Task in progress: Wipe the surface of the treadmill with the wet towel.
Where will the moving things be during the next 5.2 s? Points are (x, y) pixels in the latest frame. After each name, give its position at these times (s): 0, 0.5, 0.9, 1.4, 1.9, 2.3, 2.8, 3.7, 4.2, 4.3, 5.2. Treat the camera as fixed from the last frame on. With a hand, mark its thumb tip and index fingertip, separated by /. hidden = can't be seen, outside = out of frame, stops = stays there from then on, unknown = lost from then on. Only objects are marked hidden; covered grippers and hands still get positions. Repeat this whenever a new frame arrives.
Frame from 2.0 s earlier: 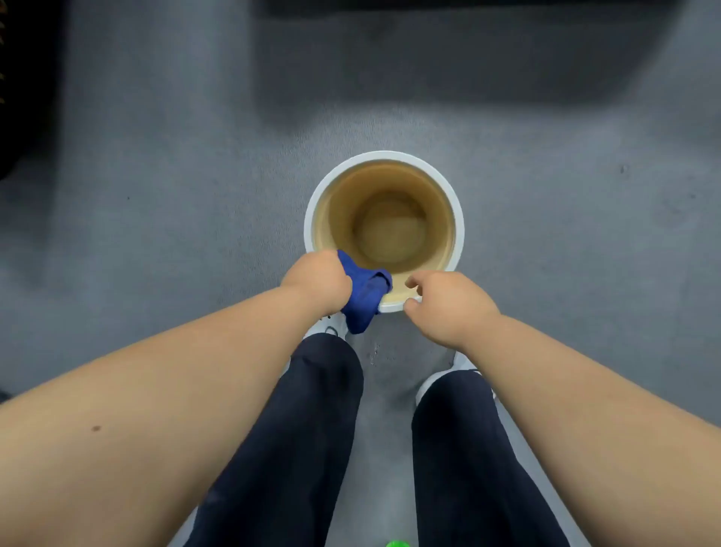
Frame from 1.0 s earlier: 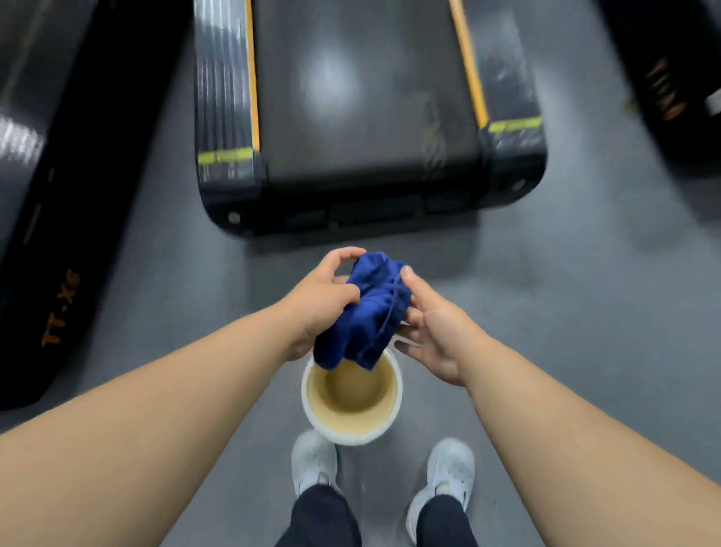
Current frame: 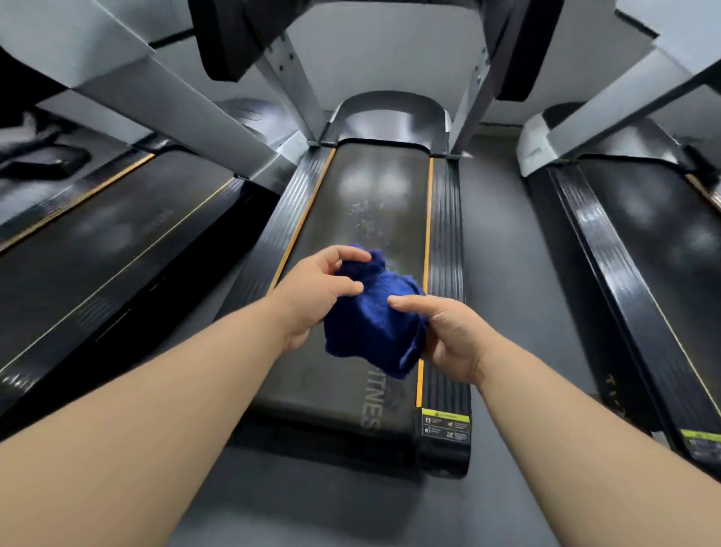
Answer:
blue towel: (375, 316) (364, 221) (339, 76) (352, 15) (353, 21) (358, 71) (358, 129) (347, 143) (338, 151) stops
left hand: (357, 290)/(374, 263) (342, 219)/(354, 195) (320, 69)/(315, 78) outside/(338, 14) (344, 19)/(343, 21) (348, 73)/(351, 72) (345, 141)/(339, 138) (332, 155)/(329, 148) stops
right hand: (387, 302)/(378, 294) (366, 209)/(362, 208) (336, 59)/(336, 70) (351, 12)/(350, 16) (350, 8)/(350, 22) (357, 61)/(355, 66) (354, 126)/(356, 125) (350, 144)/(347, 144) (341, 152)/(337, 151) (342, 151)/(336, 150) (349, 147)/(345, 151)

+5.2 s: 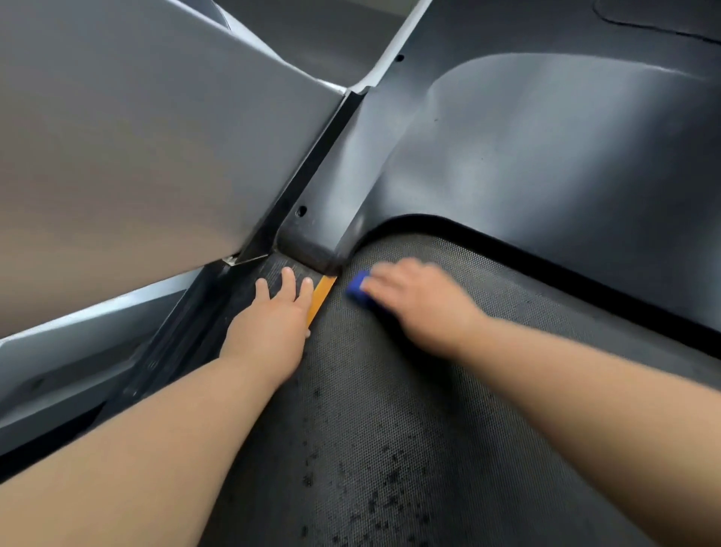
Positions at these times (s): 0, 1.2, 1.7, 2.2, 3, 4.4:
blue towel: (362, 288) (401, 334) (417, 330) (441, 287) (396, 309) (401, 246)
left hand: (306, 320)/(307, 267) (352, 383)/(361, 309) (349, 383)/(366, 314) (345, 382)/(364, 314) (356, 375)/(345, 286) (269, 350)/(313, 283)
right hand: (396, 302)/(380, 290) (421, 345)/(407, 329) (438, 343)/(424, 334) (463, 296)/(447, 285) (419, 318)/(399, 309) (416, 259)/(406, 239)

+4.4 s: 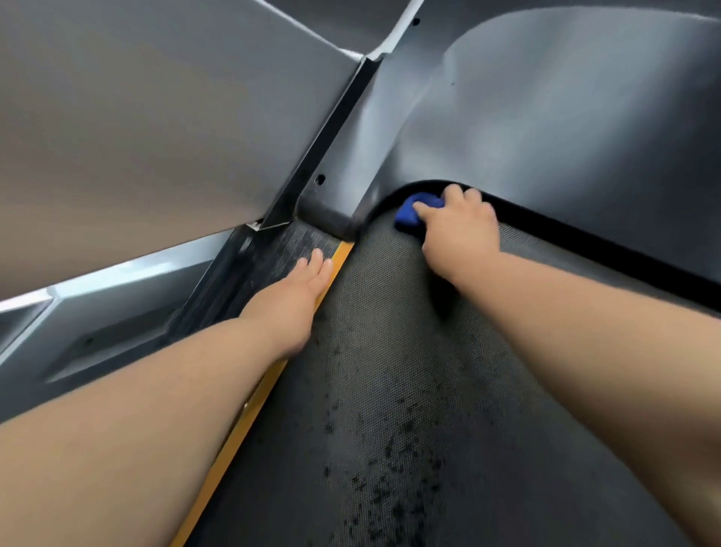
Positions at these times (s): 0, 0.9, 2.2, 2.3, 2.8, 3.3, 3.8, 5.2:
blue towel: (417, 211) (526, 245) (587, 287) (608, 289) (555, 360) (441, 221) (453, 211) (512, 232)
left hand: (292, 309)/(332, 246) (383, 353)/(397, 268) (378, 349)/(398, 268) (378, 349)/(396, 269) (584, 378)/(580, 291) (451, 250)/(445, 209) (462, 235)/(457, 208) (508, 247)/(512, 228)
right hand: (431, 223)/(422, 205) (549, 255)/(545, 236) (591, 307)/(588, 283) (606, 317)/(609, 296) (660, 259)/(694, 209) (614, 260)/(640, 216) (614, 265)/(635, 219) (670, 339)/(678, 305)

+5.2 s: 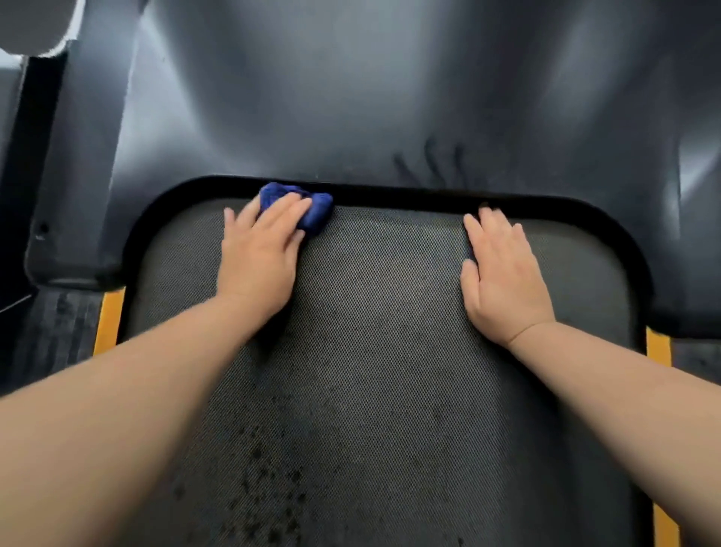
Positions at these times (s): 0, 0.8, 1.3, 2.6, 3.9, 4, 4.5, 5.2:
blue towel: (296, 208) (403, 296) (389, 284) (366, 303) (469, 310) (513, 266) (501, 261) (459, 308)
left hand: (295, 226)/(298, 202) (381, 329)/(401, 299) (360, 300)/(384, 274) (257, 299)/(240, 254) (387, 293)/(386, 230) (399, 303)/(396, 232) (401, 323)/(419, 244) (405, 304)/(409, 219)
right hand: (467, 261)/(471, 221) (472, 260)/(470, 221) (474, 268)/(470, 223) (372, 306)/(358, 277) (480, 326)/(468, 289) (512, 278)/(515, 242) (508, 273)/(505, 234) (464, 322)/(454, 295)

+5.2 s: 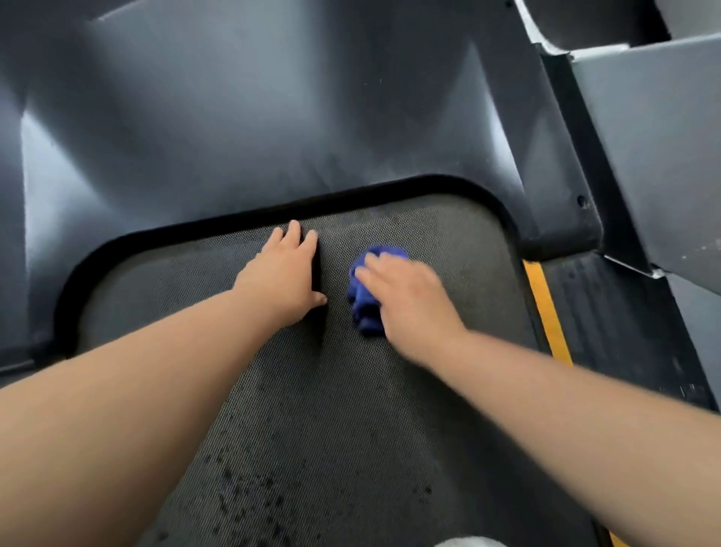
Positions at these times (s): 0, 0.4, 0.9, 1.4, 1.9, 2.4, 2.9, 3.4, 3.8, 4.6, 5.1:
blue towel: (373, 289) (352, 259) (336, 264) (408, 327) (443, 328) (448, 311) (437, 282) (481, 276) (474, 250) (497, 318) (506, 303)
left hand: (328, 299)/(312, 226) (316, 306)/(293, 239) (305, 314)/(281, 246) (345, 330)/(346, 239) (380, 334)/(383, 243) (377, 333)/(382, 245) (378, 335)/(384, 247) (376, 333)/(382, 246) (377, 333)/(383, 245) (386, 329)/(389, 244) (487, 328)/(481, 318)
right hand: (379, 299)/(368, 279) (354, 276)/(348, 252) (340, 279)/(322, 251) (428, 342)/(398, 312) (455, 340)/(438, 303) (460, 316)/(441, 292) (449, 308)/(445, 279) (492, 288)/(494, 271) (484, 256)/(483, 237) (496, 312)/(495, 289) (570, 330)/(567, 280)

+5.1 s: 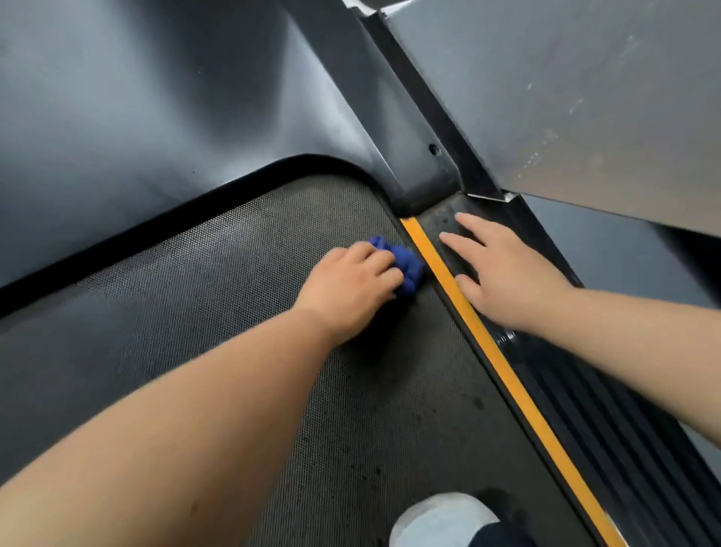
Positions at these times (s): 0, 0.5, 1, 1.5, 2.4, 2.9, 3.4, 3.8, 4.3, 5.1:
blue towel: (398, 266) (379, 215) (348, 190) (356, 215) (392, 240) (391, 283) (356, 303) (303, 344) (396, 307) (397, 285)
left hand: (387, 296)/(380, 288) (380, 243)/(385, 215) (348, 198)/(333, 171) (347, 215)/(343, 202) (377, 257)/(386, 246) (369, 291)/(381, 279) (331, 317)/(349, 304) (283, 376)/(300, 350) (310, 328)/(323, 273) (288, 378)/(303, 286)
right hand: (457, 273)/(443, 227) (460, 292)/(435, 220) (466, 292)/(437, 218) (466, 291)/(434, 218) (452, 295)/(433, 218) (450, 296)/(430, 218) (413, 280)/(392, 233) (410, 311)/(382, 276) (405, 285)/(390, 272) (392, 306)/(394, 282)

